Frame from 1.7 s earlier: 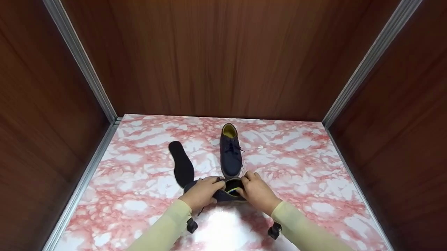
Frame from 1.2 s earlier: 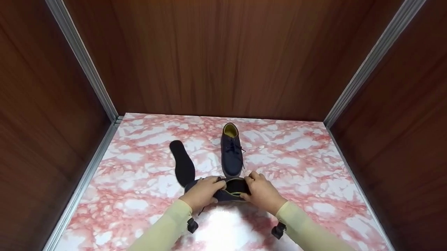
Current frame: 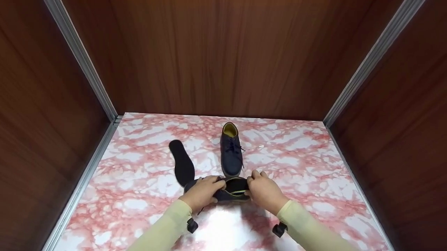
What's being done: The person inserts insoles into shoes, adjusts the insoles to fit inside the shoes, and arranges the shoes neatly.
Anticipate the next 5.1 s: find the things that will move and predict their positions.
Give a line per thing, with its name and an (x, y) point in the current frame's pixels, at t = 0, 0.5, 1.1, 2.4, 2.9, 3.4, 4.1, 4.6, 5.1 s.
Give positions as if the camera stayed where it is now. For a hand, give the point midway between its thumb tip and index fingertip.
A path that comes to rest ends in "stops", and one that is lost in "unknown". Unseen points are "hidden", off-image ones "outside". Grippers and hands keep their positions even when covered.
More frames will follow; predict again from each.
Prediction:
right hand: (251, 185) (250, 185) (246, 186) (247, 188) (251, 188) (251, 186) (248, 185) (242, 185) (240, 185)

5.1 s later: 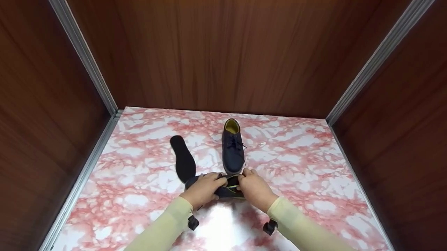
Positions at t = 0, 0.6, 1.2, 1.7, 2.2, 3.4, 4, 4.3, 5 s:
right hand: (242, 182) (244, 185) (251, 187) (248, 186) (245, 186) (245, 179) (246, 177) stops

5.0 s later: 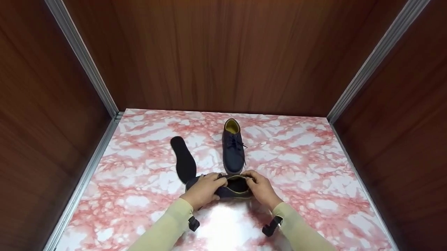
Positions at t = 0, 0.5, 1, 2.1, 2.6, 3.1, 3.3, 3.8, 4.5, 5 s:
right hand: (247, 174) (246, 175) (247, 191) (241, 189) (245, 193) (245, 193) (242, 190) (241, 190) (235, 183) (234, 183)

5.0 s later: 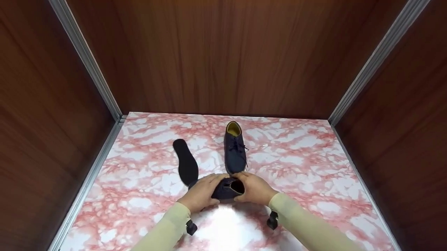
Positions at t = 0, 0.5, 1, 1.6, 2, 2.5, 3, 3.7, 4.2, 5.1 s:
navy lace-up shoe: (223, 190) (225, 191) (239, 193) (257, 191) (262, 188) (264, 188) (275, 182) (278, 171) (275, 164) (266, 160)
left hand: (228, 185) (223, 188) (220, 192) (215, 196) (215, 196) (215, 197) (212, 198) (206, 198) stops
right hand: (236, 185) (242, 187) (259, 188) (278, 185) (283, 182) (277, 182) (284, 178) (282, 168) (278, 161) (268, 158)

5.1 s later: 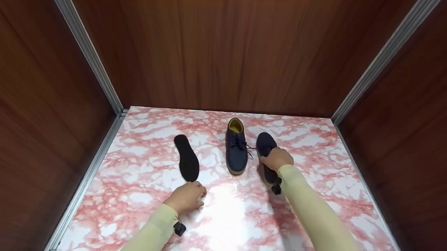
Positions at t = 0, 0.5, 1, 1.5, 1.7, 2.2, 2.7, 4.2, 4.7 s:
navy lace-up shoe with yellow lining: (236, 146) (236, 146) (236, 146) (235, 146) (235, 146) (234, 146) (232, 146) (231, 158) (231, 162)
right hand: (270, 156) (268, 139) (250, 137) (241, 138) (240, 137) (237, 138) (234, 140) (234, 152) (233, 157)

